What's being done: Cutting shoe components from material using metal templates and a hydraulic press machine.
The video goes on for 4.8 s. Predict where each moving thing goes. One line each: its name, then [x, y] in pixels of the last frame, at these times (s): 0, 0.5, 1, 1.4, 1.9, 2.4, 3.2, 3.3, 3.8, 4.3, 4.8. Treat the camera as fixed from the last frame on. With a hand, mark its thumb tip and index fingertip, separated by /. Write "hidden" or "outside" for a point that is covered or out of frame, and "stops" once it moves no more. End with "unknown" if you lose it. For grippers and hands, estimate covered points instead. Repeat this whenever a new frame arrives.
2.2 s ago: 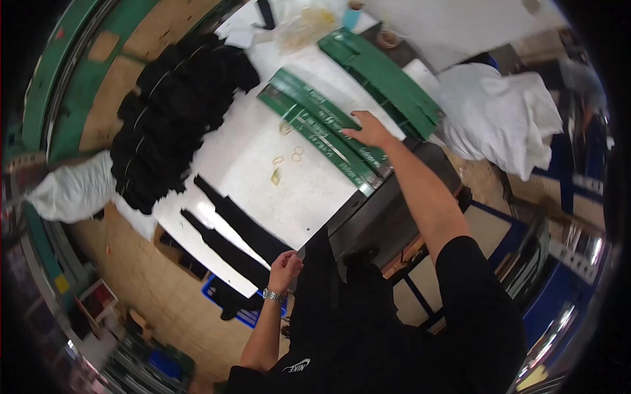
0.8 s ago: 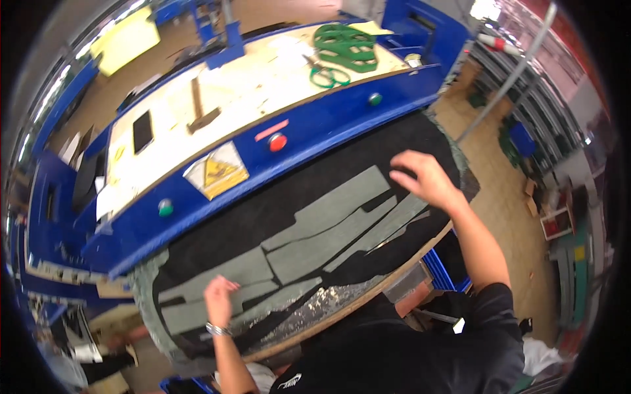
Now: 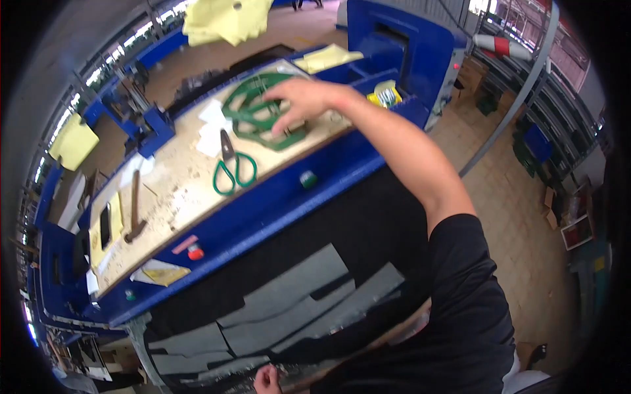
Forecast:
green shield-shaped cutting die: [264, 103] [394, 216] [361, 234] [425, 209] [450, 203] [453, 203] [411, 230] stops
left hand: [273, 370]/[273, 367] [283, 351]/[284, 348] [331, 305]/[328, 301] [342, 309]/[340, 305] [400, 299]/[394, 286] [406, 298]/[401, 276] [412, 295]/[405, 284] [414, 295]/[408, 284] [392, 263]/[382, 248] [398, 273]/[388, 258] [390, 267]/[371, 250]
right hand: [277, 136]/[266, 100] [423, 265]/[407, 235] [368, 277]/[362, 250] [432, 247]/[430, 222] [447, 238]/[452, 212] [455, 233]/[453, 209] [434, 256]/[418, 242] [432, 258]/[417, 243] [426, 260]/[426, 226] [444, 228]/[428, 205] [436, 228]/[431, 202]

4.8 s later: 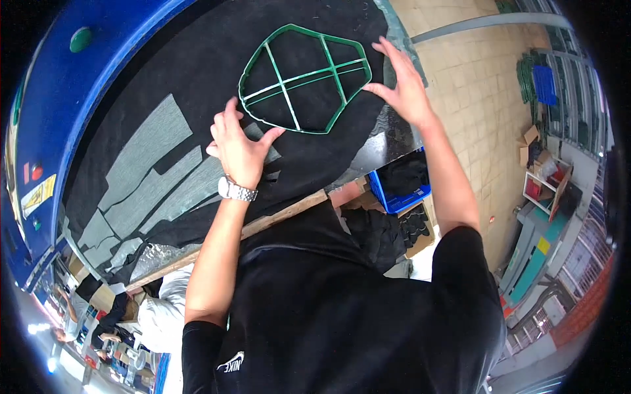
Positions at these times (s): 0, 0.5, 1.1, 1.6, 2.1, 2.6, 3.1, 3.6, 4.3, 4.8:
left hand: [275, 132]/[242, 104] [286, 134]/[252, 108] [284, 137]/[253, 113] [281, 145]/[253, 117] [250, 137]/[255, 133] [275, 127]/[280, 131] [277, 130]/[279, 139] [222, 151]/[214, 146] [207, 182]/[203, 173] [194, 192]/[192, 184]
right hand: [367, 89]/[368, 48] [367, 84]/[369, 52] [364, 87]/[369, 54] [373, 108]/[385, 79] outside outside [300, 3]/outside [181, 123]/[178, 80] unknown

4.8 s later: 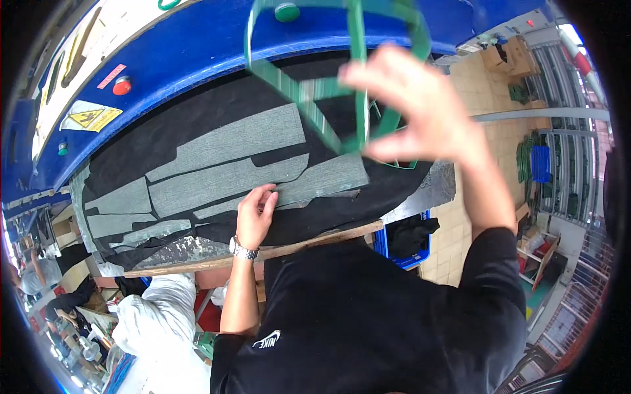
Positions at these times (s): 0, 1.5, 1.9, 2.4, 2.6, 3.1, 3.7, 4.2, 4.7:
green shield-shaped cutting die: [337, 64] [332, 90] [332, 91] [331, 89] [330, 90] [340, 98] stops
sliding press table with cutting board: [264, 167] [264, 167] [264, 167] [264, 167] [264, 167] [279, 161] [313, 183] [315, 194] [293, 179]
left hand: [276, 196]/[274, 188] [322, 137]/[308, 123] [317, 137]/[305, 123] [313, 137]/[301, 125] [312, 138]/[300, 123] [327, 236]/[321, 223] [344, 227]/[339, 217] [345, 221]/[339, 210] [349, 221]/[343, 210]
right hand: [366, 133]/[344, 74] [366, 83]/[363, 73] [366, 83]/[362, 73] [366, 83]/[363, 74] [366, 84]/[364, 75] [370, 135]/[368, 122] [361, 141]/[349, 153] [376, 178]/[369, 176] [377, 221]/[383, 207]

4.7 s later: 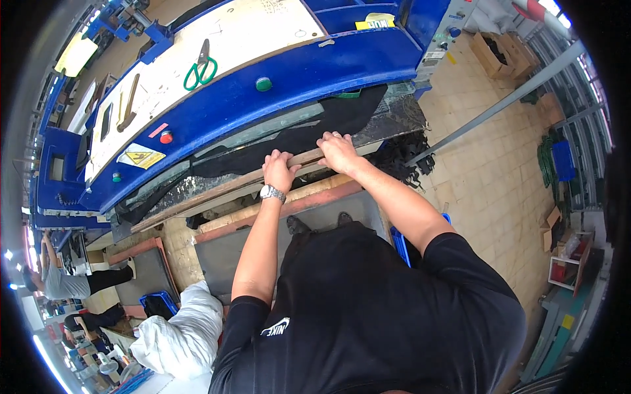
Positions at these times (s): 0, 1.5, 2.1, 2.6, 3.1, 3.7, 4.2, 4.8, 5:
green shield-shaped cutting die: [345, 95] [341, 88] [350, 83] [333, 99] [330, 105] stops
green shield-shaped cutting die: [282, 93] [282, 93] [282, 93] [282, 93] [280, 94] [282, 94] [282, 89] [288, 86] [289, 83]
black shield-shaped leather piece: hidden [319, 101] [320, 110] [234, 159] [227, 154] stops
sliding press table with cutting board: [261, 153] [258, 171] stops
left hand: [298, 167]/[290, 157] [304, 132]/[300, 127] [300, 128]/[296, 126] [236, 131]/[236, 126] [260, 120]/[265, 121] [260, 122]/[264, 122] [272, 121]/[276, 120] [279, 114]/[276, 115] [278, 112]/[275, 114]
right hand: [321, 163]/[322, 150] [336, 96]/[335, 79] [343, 88]/[343, 75] [303, 117]/[302, 97] [284, 117]/[279, 99] [286, 119]/[281, 102] [291, 107]/[284, 92] [303, 104]/[291, 90] [303, 101]/[291, 87]

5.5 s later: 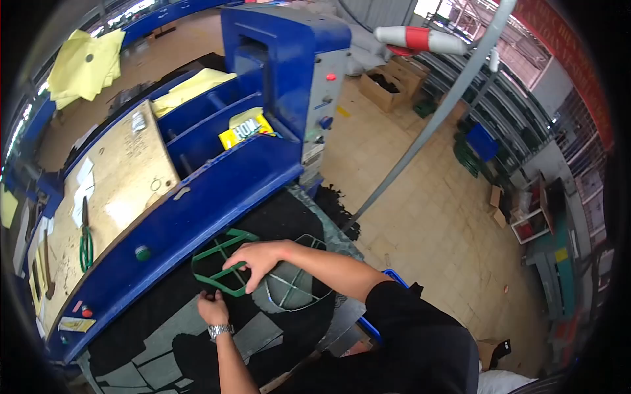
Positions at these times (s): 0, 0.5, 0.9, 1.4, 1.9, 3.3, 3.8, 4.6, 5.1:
green shield-shaped cutting die: [300, 276] [300, 276] [300, 276] [300, 276] [300, 276] [300, 276] [300, 276] [291, 265] [274, 272]
black shield-shaped leather piece: [199, 360] [199, 360] [199, 360] [204, 364] [209, 355] outside outside hidden hidden
black shield-shaped leather piece: [219, 276] [231, 290] [208, 349] [203, 362] [207, 354] outside outside hidden hidden
left hand: [216, 293]/[204, 292] [219, 291]/[216, 298] [202, 366]/[197, 359] [216, 379]/[215, 373] [228, 371]/[230, 371] outside outside [232, 364]/[215, 351] [248, 310]/[245, 294]
right hand: [253, 291]/[225, 268] [254, 294]/[228, 273] [243, 297]/[224, 273] [193, 339]/[191, 325] [195, 332]/[187, 321] outside outside [294, 300]/[289, 263] [309, 311]/[272, 267]

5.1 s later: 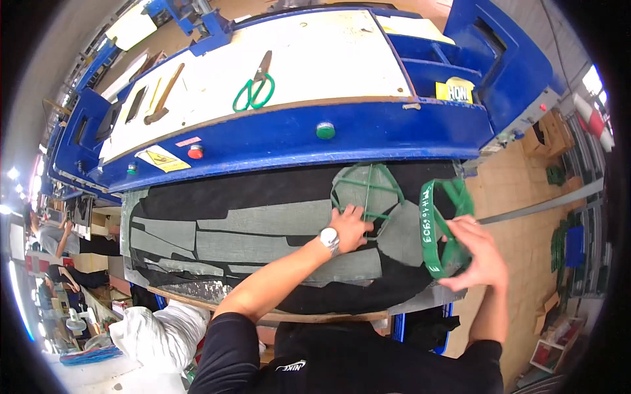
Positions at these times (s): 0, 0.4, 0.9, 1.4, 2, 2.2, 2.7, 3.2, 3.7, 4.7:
green shield-shaped cutting die: [447, 227] [353, 59] [344, 60] [344, 60] [344, 60] [344, 60] [344, 60] [344, 60] [344, 60] hidden
green shield-shaped cutting die: [367, 195] [311, 252] [265, 54] [342, 56] [317, 50] [317, 50] [317, 50] [317, 50] [317, 50] hidden
large black leather sheet: [286, 234] [286, 234] [286, 234] [286, 234] [286, 234] [262, 235] [270, 236] [261, 242] [272, 242] [306, 227]
left hand: [360, 244]/[367, 228] [306, 314]/[313, 278] [273, 116]/[275, 71] [340, 79]/[341, 52] [157, 210]/[152, 203] [142, 231]/[135, 230] [149, 207]/[144, 206] [144, 232]/[140, 236] [137, 251]/[130, 251] [203, 284]/[201, 279]
right hand: [442, 275]/[444, 222] [380, 96]/[351, 57] [378, 117]/[359, 78] [442, 247]/[444, 225] [356, 193]/[364, 194] [359, 181]/[374, 189] [373, 184]/[381, 194] [373, 204]/[378, 216] [360, 235]/[370, 245] [446, 307]/[451, 314]

